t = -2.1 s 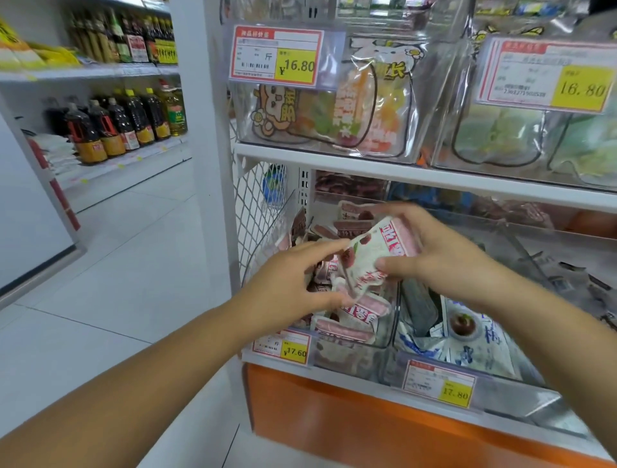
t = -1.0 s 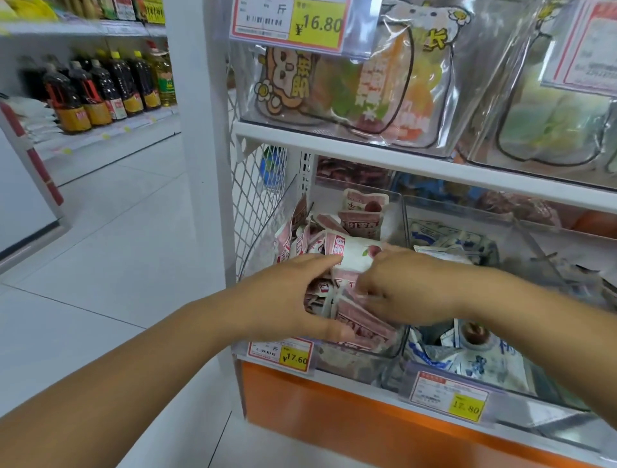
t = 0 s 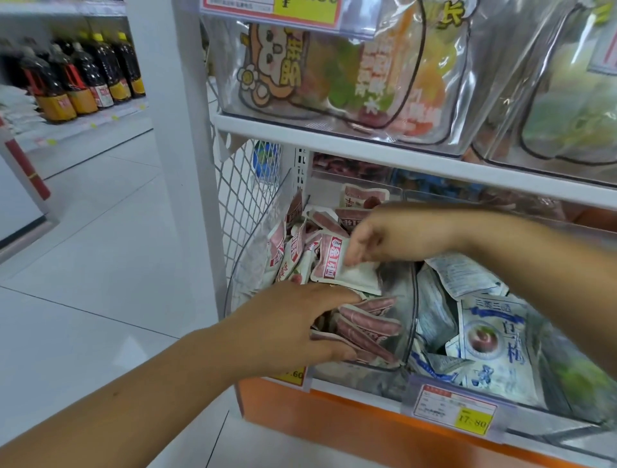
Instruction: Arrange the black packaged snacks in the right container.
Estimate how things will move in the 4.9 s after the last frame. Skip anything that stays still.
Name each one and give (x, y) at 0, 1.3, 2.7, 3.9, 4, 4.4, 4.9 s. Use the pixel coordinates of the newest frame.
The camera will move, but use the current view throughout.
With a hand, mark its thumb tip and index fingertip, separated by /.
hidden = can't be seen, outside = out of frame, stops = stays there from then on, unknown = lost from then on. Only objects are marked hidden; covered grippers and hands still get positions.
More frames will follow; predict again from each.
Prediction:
pink and white snack packet: (346, 265) (336, 274) (363, 294) (363, 294) (363, 294) (363, 294) hidden
pink and white snack packet: hidden hidden hidden (363, 254) (364, 244) (385, 240) (370, 240)
left hand: (359, 350)/(373, 291) (348, 344)/(368, 308) (341, 328)/(373, 296) (346, 338)/(367, 298) (347, 317)/(364, 294) (349, 258)/(319, 229) (370, 254)/(361, 232)
right hand: (358, 258)/(341, 267) (361, 265)/(352, 249) (345, 294)/(311, 287) (361, 237)/(376, 242) (369, 224)/(377, 228) (397, 235)/(399, 215) (350, 266)/(355, 210)

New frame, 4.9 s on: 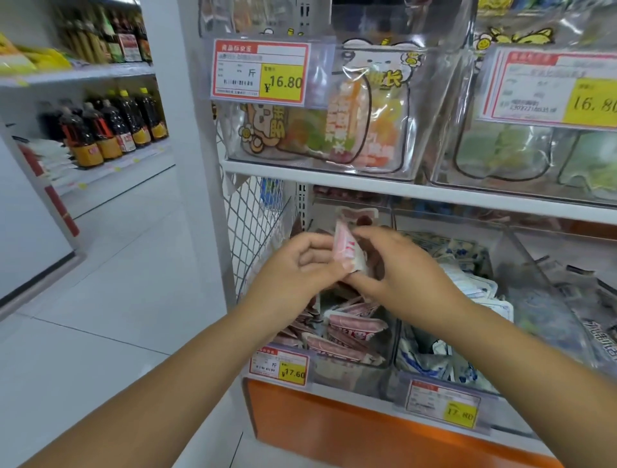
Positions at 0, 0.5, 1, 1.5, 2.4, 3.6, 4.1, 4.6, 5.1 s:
pink and white snack packet: (348, 250) (366, 252) (354, 268) (344, 289) (356, 296) (356, 296) hidden hidden hidden
pink and white snack packet: (327, 246) (327, 246) (327, 246) (327, 246) (355, 265) (351, 258) (373, 274) (340, 313) (339, 306)
left hand: (354, 264)/(347, 246) (372, 303)/(362, 283) (360, 318)/(365, 300) (336, 312)/(343, 266) (334, 307)/(341, 287) (345, 299)/(346, 240) (352, 310)/(342, 235) (327, 297)/(332, 282) (325, 290)/(338, 272)
right hand: (340, 276)/(343, 229) (368, 256)/(374, 257) (365, 281)/(354, 266) (361, 290)/(362, 292) (359, 254)/(349, 246) (360, 255)/(352, 243) (388, 276)/(366, 257) (353, 312)/(354, 315) (345, 326)/(351, 331)

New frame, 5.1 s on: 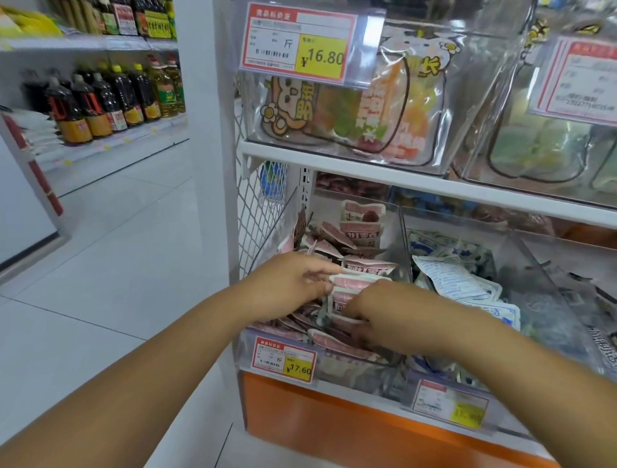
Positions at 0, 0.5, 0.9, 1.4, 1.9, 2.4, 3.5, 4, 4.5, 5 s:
pink and white snack packet: (349, 303) (357, 313) (357, 313) (357, 313) (357, 313) hidden hidden hidden hidden hidden
pink and white snack packet: hidden hidden hidden (322, 258) (340, 249) (349, 261) (288, 298) (304, 295) (308, 299) (308, 299)
left hand: (334, 286)/(347, 267) (366, 338)/(364, 271) (359, 336)/(363, 283) (357, 335)/(361, 286) (357, 334)/(362, 285) (345, 289)/(342, 257) (274, 319)/(282, 292) (302, 309)/(312, 280) (310, 310)/(318, 286) (316, 330)/(326, 304)
right hand: (353, 323)/(359, 328) (367, 276)/(359, 284) (337, 270)/(332, 271) (330, 259)/(328, 263) (355, 228)/(346, 227) (371, 266)/(359, 242) (295, 315)/(282, 310) (307, 305)/(302, 310) (320, 287)/(295, 284) (319, 290)/(291, 275)

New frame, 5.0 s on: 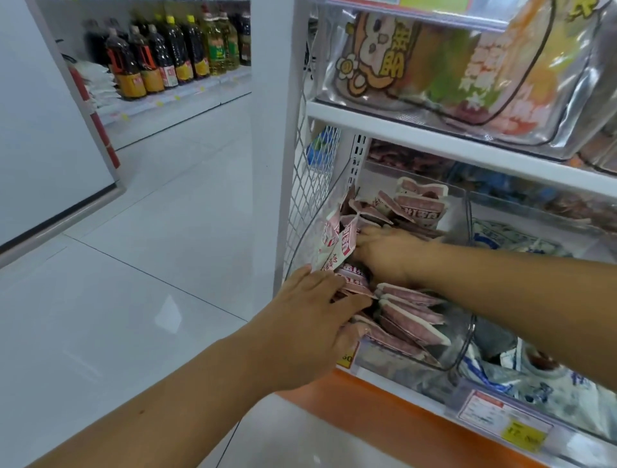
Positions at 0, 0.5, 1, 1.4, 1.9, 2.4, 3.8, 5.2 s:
pink and white snack packet: (341, 246) (341, 246) (341, 246) (346, 240) (369, 229) (390, 235) (372, 261) (370, 266)
pink and white snack packet: hidden hidden hidden hidden hidden hidden (351, 234) (372, 240)
left hand: (363, 319)/(374, 291) (364, 320)/(372, 294) (369, 319)/(369, 267) (382, 327)/(368, 267) (385, 327)/(369, 267) (383, 328)/(368, 267) (382, 282)/(381, 257) (376, 282)/(371, 251)
right hand: (362, 272)/(334, 252) (367, 253)/(361, 259) (370, 250)/(362, 250) (368, 234)/(346, 220) (378, 204)/(379, 201) (390, 212)/(370, 183) (368, 248)/(351, 254) (376, 244)/(370, 227)

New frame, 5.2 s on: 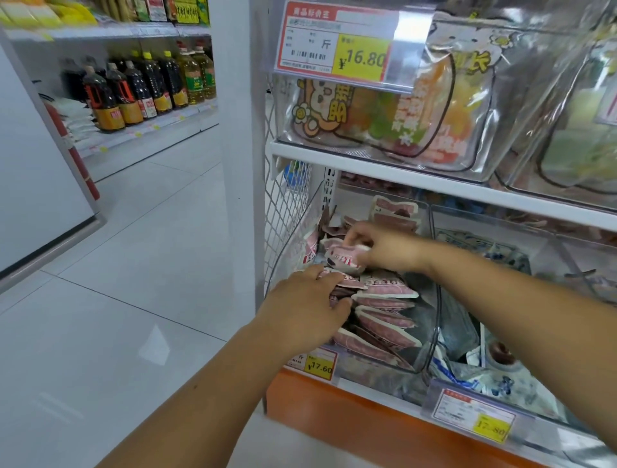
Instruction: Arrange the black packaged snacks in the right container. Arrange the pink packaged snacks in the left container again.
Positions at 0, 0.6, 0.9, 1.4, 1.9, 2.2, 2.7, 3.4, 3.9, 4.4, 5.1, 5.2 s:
pink and white snack packet: (345, 256) (343, 266) (348, 273) hidden hidden hidden hidden hidden hidden hidden hidden hidden
pink and white snack packet: (310, 247) (310, 247) (313, 249) (349, 247) (362, 265) (358, 262) (334, 250) (336, 241) (336, 241) hidden hidden hidden
pink and white snack packet: hidden hidden hidden hidden hidden hidden hidden hidden (339, 223) (345, 228) (351, 216) (355, 211)
left hand: (350, 295)/(345, 267) (348, 295)/(348, 268) (345, 293)/(345, 270) (347, 284)/(328, 242) (361, 277)/(375, 265) (340, 306)/(333, 237) (338, 304)/(348, 277) (340, 285)/(338, 239) (347, 273)/(344, 246) (352, 267)/(350, 233) (350, 271)/(345, 241) (351, 261)/(343, 227)
right hand: (350, 259)/(343, 244) (350, 261)/(335, 261) (323, 254)/(311, 249) (367, 238)/(375, 224) (370, 281)/(369, 251) (364, 253)/(382, 249) (346, 275)/(342, 253) (354, 238)/(351, 234) (359, 223)/(347, 224) (350, 214)/(354, 225) (369, 193)/(366, 206) (379, 189)/(374, 190)

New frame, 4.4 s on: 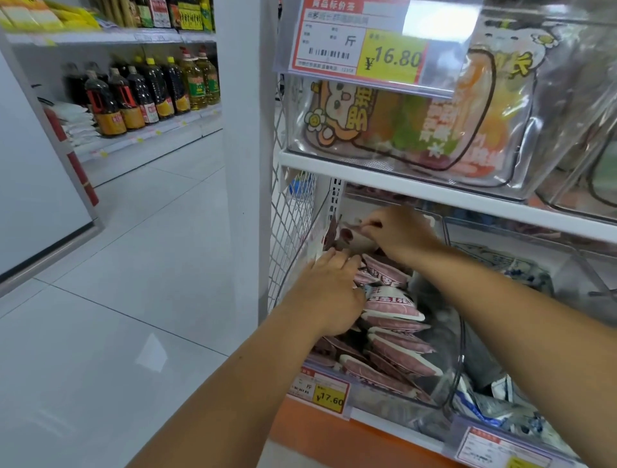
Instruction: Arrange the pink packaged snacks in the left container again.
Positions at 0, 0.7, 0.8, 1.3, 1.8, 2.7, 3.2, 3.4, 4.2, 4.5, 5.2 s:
pink and white snack packet: (353, 240) (360, 228) (364, 223) (355, 268) (365, 268) (334, 273) (336, 264) (336, 264) hidden hidden hidden
pink and white snack packet: (331, 233) (331, 233) (331, 233) (331, 233) (331, 233) (331, 233) (330, 227) (342, 220) (389, 292) (421, 297) (327, 353)
left hand: (362, 283)/(359, 246) (360, 288)/(354, 255) (362, 277)/(352, 240) (358, 280)/(351, 243) (349, 334)/(356, 310) (345, 313)/(348, 266) (356, 301)/(356, 262) (357, 299)/(358, 264) (365, 322)/(365, 270) (313, 343)/(326, 328) (319, 305)/(327, 299)
right hand: (359, 226)/(363, 237) (380, 204)/(376, 218) (391, 200)/(385, 201) (373, 289)/(357, 233) (366, 269)/(361, 251) (335, 297)/(329, 298) (330, 236)/(325, 230) (339, 222)/(339, 220) (401, 296)/(403, 275) (427, 303)/(438, 290) (332, 351)/(340, 361)

